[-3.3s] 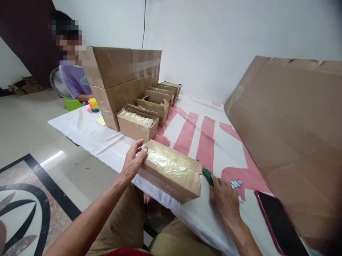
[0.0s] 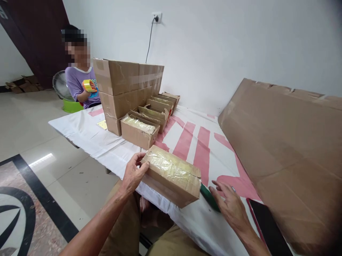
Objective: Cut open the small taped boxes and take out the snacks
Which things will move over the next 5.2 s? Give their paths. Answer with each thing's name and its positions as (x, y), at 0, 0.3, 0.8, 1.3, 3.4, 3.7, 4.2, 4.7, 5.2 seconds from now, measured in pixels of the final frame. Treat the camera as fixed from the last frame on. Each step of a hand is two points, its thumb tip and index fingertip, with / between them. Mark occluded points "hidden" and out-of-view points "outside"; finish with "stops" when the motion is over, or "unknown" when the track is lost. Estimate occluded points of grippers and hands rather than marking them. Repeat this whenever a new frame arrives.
small taped cardboard box: (171, 175) (171, 176) (168, 180) (169, 177) (181, 158) stops
red snack packet: hidden hidden (169, 171) (169, 171) (243, 166) (209, 176) (181, 165) (200, 167) (126, 170)
left hand: (149, 162)/(146, 155) (148, 163)/(145, 159) (145, 166)/(138, 170) (145, 168)/(139, 171) (164, 162)/(160, 153) (159, 165)/(152, 147) (164, 166)/(157, 147) (167, 166)/(162, 140) (114, 171)/(117, 155)
right hand: (210, 187)/(209, 183) (200, 185)/(197, 182) (190, 172)/(187, 164) (190, 152)/(187, 152) (276, 182)/(272, 185) (238, 184)/(236, 185) (226, 186)/(232, 162) (216, 185)/(222, 167) (140, 181)/(141, 177)

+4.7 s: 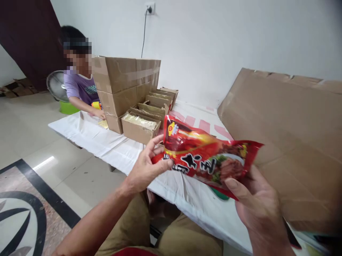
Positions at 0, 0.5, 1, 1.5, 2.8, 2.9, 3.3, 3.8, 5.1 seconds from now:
small taped cardboard box: (186, 151) (186, 151) (186, 151) (186, 151) (186, 151) (186, 151) (186, 151) (186, 151) (130, 140)
red snack packet: (207, 158) (132, 167) (134, 140) (135, 141) (141, 133) (141, 133) (142, 132) (139, 126) (139, 126)
left hand: (174, 160)/(166, 135) (120, 169)/(121, 153) (127, 143)/(118, 132) (130, 151)/(129, 140) (143, 142)/(140, 132) (144, 141)/(141, 131) (142, 140)/(140, 129) (156, 159)/(153, 143) (110, 140)/(105, 135)
right hand: (222, 175)/(226, 157) (146, 177)/(146, 173) (144, 150)/(145, 146) (145, 156)/(145, 149) (148, 169)/(145, 159) (148, 169)/(145, 159) (148, 167)/(144, 161) (207, 186)/(205, 180) (145, 157)/(153, 141)

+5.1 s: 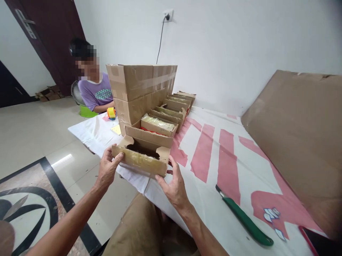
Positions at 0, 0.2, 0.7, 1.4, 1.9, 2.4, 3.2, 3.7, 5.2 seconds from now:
small taped cardboard box: (143, 153) (145, 149) (145, 147) (146, 146) (145, 145) (145, 145) (145, 145) (145, 145) hidden
small taped cardboard box: hidden hidden (109, 132) (109, 132) (109, 132) (110, 131) (88, 145) (122, 197) (201, 196)
left hand: (123, 151)/(117, 144) (127, 148)/(121, 141) (134, 154)/(124, 148) (117, 158)/(109, 148) unknown
right hand: (159, 174)/(169, 155) (158, 171)/(168, 155) (157, 170)/(163, 158) (157, 170)/(161, 160) (150, 183)/(147, 179) (113, 162)/(120, 146) (103, 174)/(110, 154) (156, 246)/(158, 207) (210, 227)/(215, 223)

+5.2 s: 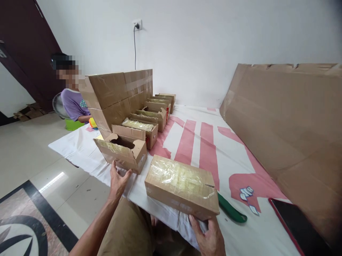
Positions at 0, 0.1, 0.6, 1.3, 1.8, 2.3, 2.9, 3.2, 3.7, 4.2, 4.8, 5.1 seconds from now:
small taped cardboard box: (182, 187) (181, 186) (169, 189) (180, 189) (179, 189) (180, 190) (182, 191) (179, 188) (176, 190) (173, 188) (176, 189) (177, 189)
green utility knife: (231, 209) (231, 209) (231, 209) (225, 207) (225, 208) (218, 202) (229, 207) (215, 195) (191, 174) (178, 170) (172, 168) (171, 168)
right hand: (192, 214)/(198, 210) (191, 214)/(198, 209) (189, 222)/(194, 207) (233, 210)/(224, 206) (241, 229)/(235, 229) outside (225, 207)/(220, 200) (221, 194)/(215, 189) (187, 175)/(186, 178) (173, 170)/(177, 174) (170, 171)/(175, 174) (169, 170)/(171, 172)

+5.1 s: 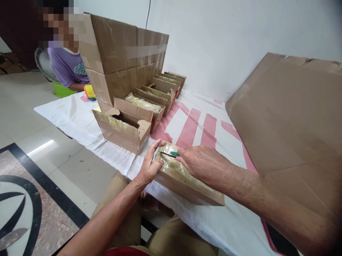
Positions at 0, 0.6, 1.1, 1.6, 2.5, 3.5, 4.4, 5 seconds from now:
green utility knife: (174, 154) (175, 154) (181, 157) (202, 169) (257, 193) (223, 202) (235, 224) (235, 224)
left hand: (161, 162)/(161, 141) (161, 162)/(160, 141) (160, 162)/(161, 141) (160, 162)/(162, 142) (159, 162)/(160, 142) (161, 164)/(155, 161) (154, 173)/(150, 176) (150, 180)/(155, 174)
right hand: (178, 158)/(179, 159) (180, 158)/(181, 161) (186, 161)/(191, 167) (212, 174)/(222, 185) (263, 194)/(265, 201) (216, 197)/(216, 195) (215, 150)/(211, 147) (206, 159)/(202, 158)

